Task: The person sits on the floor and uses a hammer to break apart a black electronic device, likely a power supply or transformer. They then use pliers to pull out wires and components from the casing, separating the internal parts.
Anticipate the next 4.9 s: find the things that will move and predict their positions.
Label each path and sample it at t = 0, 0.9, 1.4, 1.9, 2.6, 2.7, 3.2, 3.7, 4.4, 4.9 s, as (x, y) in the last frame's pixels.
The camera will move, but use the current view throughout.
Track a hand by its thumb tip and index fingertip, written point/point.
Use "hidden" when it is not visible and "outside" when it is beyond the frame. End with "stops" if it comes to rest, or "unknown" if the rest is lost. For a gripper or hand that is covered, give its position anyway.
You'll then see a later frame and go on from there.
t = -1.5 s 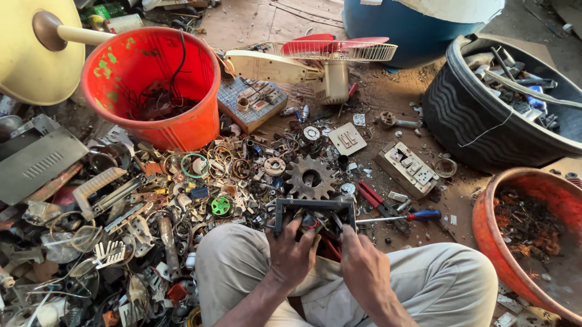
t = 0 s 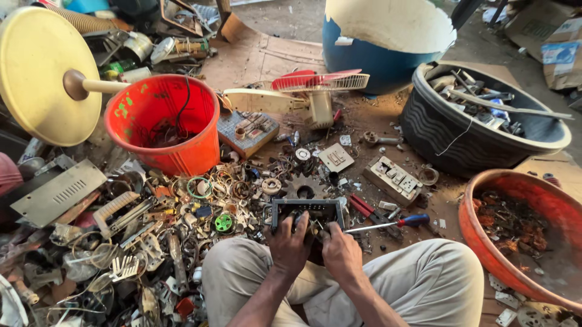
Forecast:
black device casing: (307, 221) (306, 218) (308, 215) (310, 214) (297, 212) (300, 208) (295, 207) (297, 205) stops
green-handled cutting pliers: (323, 228) (315, 225) (316, 223) (322, 226) (336, 196) (337, 183) (328, 178) (324, 178) (308, 200) (307, 212)
left hand: (313, 230)/(305, 212) (314, 230)/(303, 208) (311, 225)/(304, 206) (313, 229)/(312, 211) (311, 217)/(310, 210) (298, 223)/(301, 211) (285, 225)/(290, 208) (290, 221)/(281, 202) (284, 215)/(278, 195) (281, 224)/(281, 201)
right hand: (326, 232)/(329, 226) (315, 231)/(318, 220) (317, 231)/(321, 230) (321, 230)/(323, 218) (335, 201)/(340, 194) (334, 196)/(339, 192) (326, 186)/(331, 182) (322, 180)/(327, 178) (291, 204)/(288, 204) (296, 216)/(297, 217)

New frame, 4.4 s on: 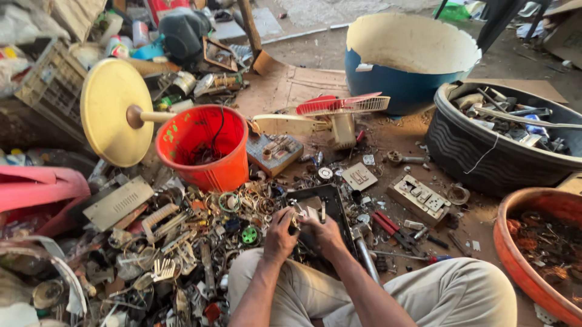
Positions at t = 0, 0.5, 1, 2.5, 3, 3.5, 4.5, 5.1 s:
black device casing: (320, 216) (321, 219) (321, 218) (151, 209) (87, 190) (134, 181) stops
small transformer: (302, 218) (302, 229) (306, 230) (367, 280) (353, 273) (336, 264) (324, 211) (323, 209)
green-handled cutting pliers: (322, 214) (322, 226) hidden hidden hidden hidden (380, 233) (395, 227)
left hand: (298, 228)/(292, 208) (295, 236)/(294, 214) (302, 201)/(292, 188) (89, 223)/(100, 222) (82, 217)/(87, 217) (266, 251)/(275, 236) (316, 221)/(330, 202) (322, 219)/(318, 201)
right hand: (306, 217)/(303, 218) (310, 229)/(312, 231) (298, 237)/(318, 222) (377, 266)/(369, 264) unknown

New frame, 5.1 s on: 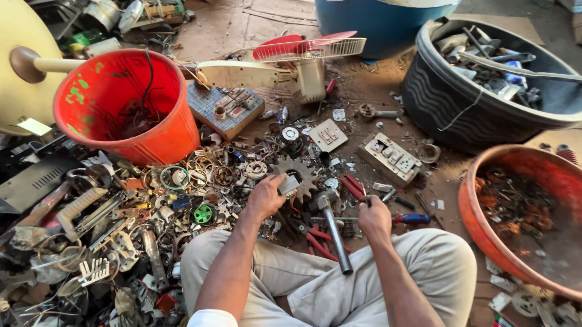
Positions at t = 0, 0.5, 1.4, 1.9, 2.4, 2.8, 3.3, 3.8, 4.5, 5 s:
steel hammer: (334, 231) (333, 237) (430, 209) (435, 215) (436, 221) (423, 226) (421, 228) (420, 217) (409, 213) (400, 214)
green-handled cutting pliers: (366, 199) (381, 208) stops
flat metal chisel: hidden hidden hidden hidden (285, 203) (275, 238) (280, 259) (267, 178) (278, 178) (278, 186)
left hand: (287, 196)/(283, 175) (256, 181)/(249, 177) (326, 203)/(324, 198) (327, 211)/(322, 211) (292, 202)/(292, 199) (276, 254)/(274, 231) (285, 273)/(285, 254) (267, 174)/(269, 172) (280, 178)/(281, 173) (282, 183)/(278, 181)
right hand: (363, 202)/(366, 198) (327, 236)/(332, 237) (421, 197)/(422, 203) (409, 200)/(412, 208) (409, 197)/(410, 202) (399, 196)/(400, 203) (401, 198)/(402, 203) (404, 196)/(406, 203) (401, 198)/(403, 204) (384, 204)/(390, 208)

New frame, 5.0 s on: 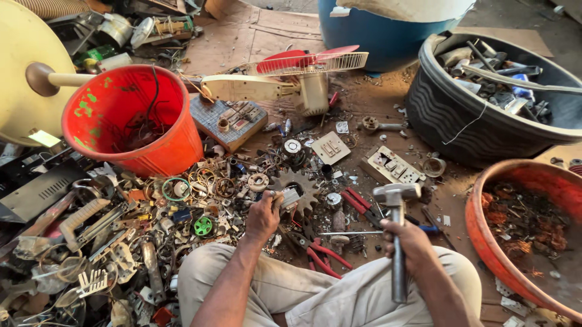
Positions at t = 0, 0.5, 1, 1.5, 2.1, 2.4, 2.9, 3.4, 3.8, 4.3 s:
steel hammer: (398, 236) (324, 239) (307, 222) (307, 223) (304, 208) (302, 210) (306, 217) (298, 204) (296, 201) (307, 195)
right hand: (384, 222)/(391, 227) (312, 239)/(317, 234) (293, 223)/(304, 218) (295, 225)/(305, 218) (297, 222)/(306, 213) (295, 220)/(303, 211) (297, 226)/(308, 215) (293, 219)/(303, 210) (293, 215)/(303, 205) (295, 211)/(306, 204)

